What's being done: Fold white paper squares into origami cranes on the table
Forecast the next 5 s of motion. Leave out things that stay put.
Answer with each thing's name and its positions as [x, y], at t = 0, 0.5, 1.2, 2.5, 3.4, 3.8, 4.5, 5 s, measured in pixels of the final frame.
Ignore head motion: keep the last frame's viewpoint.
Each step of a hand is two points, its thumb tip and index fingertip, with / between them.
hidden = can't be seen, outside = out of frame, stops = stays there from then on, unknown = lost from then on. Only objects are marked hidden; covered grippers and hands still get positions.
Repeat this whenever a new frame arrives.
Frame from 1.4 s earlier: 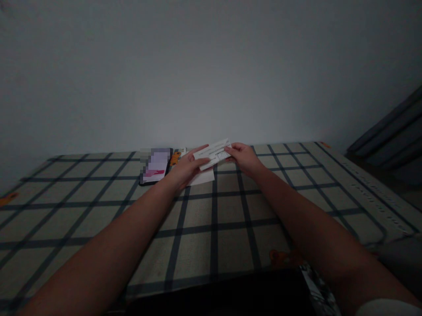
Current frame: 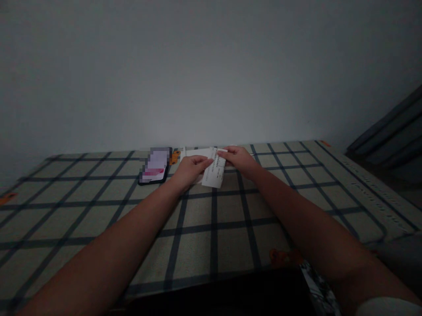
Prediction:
white printed paper: [215, 168] [216, 168] [213, 165] [213, 165] [210, 155] [211, 153] [212, 150] [207, 152]
left hand: [215, 160]/[214, 164] [214, 160]/[213, 165] [213, 158]/[212, 163] [212, 159]/[210, 164] [208, 156]/[207, 160] stops

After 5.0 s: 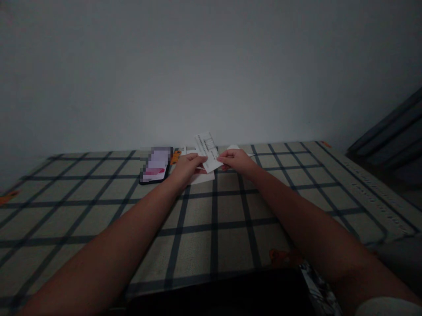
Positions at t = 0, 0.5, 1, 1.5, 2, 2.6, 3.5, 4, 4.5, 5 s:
white printed paper: [208, 152] [199, 155] [197, 158] [206, 164] [195, 155] [206, 160] [213, 161] [215, 152] [210, 158] [204, 158]
left hand: [209, 158]/[208, 161] [208, 155]/[205, 154] [206, 153]/[202, 151] [213, 158]/[208, 158] [202, 150]/[198, 149] [207, 151]/[205, 151] [210, 159]/[211, 160] [197, 147]/[199, 149] [208, 159]/[208, 156] [202, 158]/[201, 157]
right hand: [217, 160]/[218, 161] [214, 164]/[217, 167] [214, 165]/[220, 172] [214, 158]/[217, 161] [217, 160]/[218, 163] [215, 156]/[217, 159] [218, 157]/[216, 159] [225, 145]/[225, 147] [218, 153]/[217, 154] [209, 171]/[207, 156]

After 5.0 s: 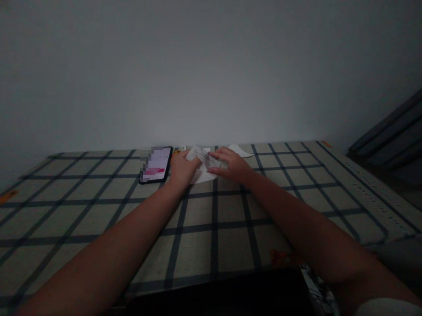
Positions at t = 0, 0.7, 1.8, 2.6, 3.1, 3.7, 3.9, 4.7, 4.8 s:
white printed paper: [204, 158] [215, 152] [214, 145] [212, 146] [213, 152] [216, 164] [219, 166] [214, 158] [213, 158]
left hand: [203, 157]/[201, 156] [208, 155]/[211, 151] [200, 150]/[201, 141] [205, 151]/[199, 150] [209, 158]/[202, 141] [214, 161]/[213, 163] [217, 165]/[214, 167] [212, 158]/[209, 160] [211, 157]/[209, 159]
right hand: [209, 171]/[207, 156] [223, 149]/[224, 137] [225, 146]/[226, 150] [223, 150]/[229, 155] [225, 145]/[225, 147] [222, 152]/[221, 152] [221, 151]/[221, 152] [218, 154]/[216, 155] [216, 158]/[217, 160]

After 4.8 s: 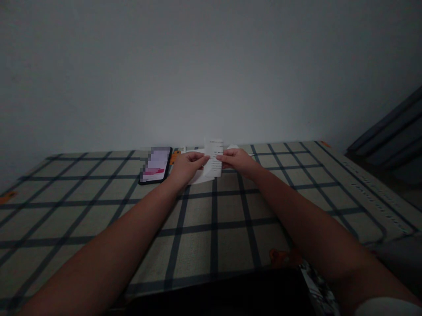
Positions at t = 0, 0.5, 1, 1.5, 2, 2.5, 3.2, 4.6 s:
left hand: [211, 157]/[208, 160] [211, 158]/[209, 160] [213, 162]/[210, 164] [215, 166]/[210, 170] [211, 159]/[209, 160] [212, 160]/[212, 160] [210, 157]/[209, 158] [212, 158]/[210, 157]
right hand: [216, 158]/[216, 160] [217, 155]/[218, 158] [217, 156]/[218, 159] [219, 152]/[221, 152] [215, 156]/[215, 161] [214, 159]/[215, 162] [214, 161]/[214, 163] [216, 154]/[217, 156]

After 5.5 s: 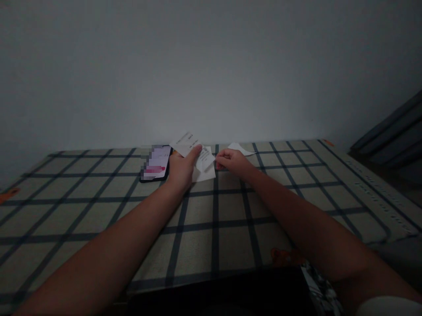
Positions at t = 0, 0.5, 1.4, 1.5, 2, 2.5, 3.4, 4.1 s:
white printed paper: [194, 152] [207, 163] [208, 165] [208, 165] [216, 141] [214, 144] [210, 151] [210, 153]
left hand: [200, 146]/[196, 144] [217, 161]/[216, 156] [217, 167]/[218, 161] [217, 166]/[217, 162] [205, 149]/[203, 152] [201, 144]/[202, 151] [205, 148]/[207, 154] [207, 154]/[212, 151]
right hand: [216, 160]/[217, 163] [216, 160]/[216, 160] [221, 151]/[221, 155] [217, 158]/[218, 162] [222, 148]/[223, 150] [217, 155]/[217, 155] [216, 157]/[219, 159] [218, 150]/[226, 156]

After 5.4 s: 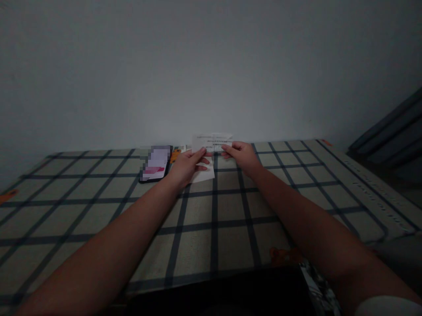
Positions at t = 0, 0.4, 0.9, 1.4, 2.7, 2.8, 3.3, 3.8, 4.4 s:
white printed paper: [213, 143] [210, 141] [212, 144] [213, 147] [211, 146] [211, 147] [210, 147] [209, 148] [208, 152]
left hand: [208, 150]/[209, 153] [208, 149]/[208, 153] [207, 152]/[206, 156] [209, 154]/[207, 158] [210, 156]/[208, 160] [210, 157]/[207, 161] [212, 157]/[208, 161] [213, 159]/[210, 158] [212, 162]/[210, 159]
right hand: [221, 146]/[223, 151] [220, 148]/[220, 143] [219, 150]/[220, 151] [221, 151]/[223, 137] [219, 154]/[219, 155] [218, 154]/[219, 153] [217, 153]/[218, 157] [216, 155]/[217, 158] [215, 160]/[214, 159]

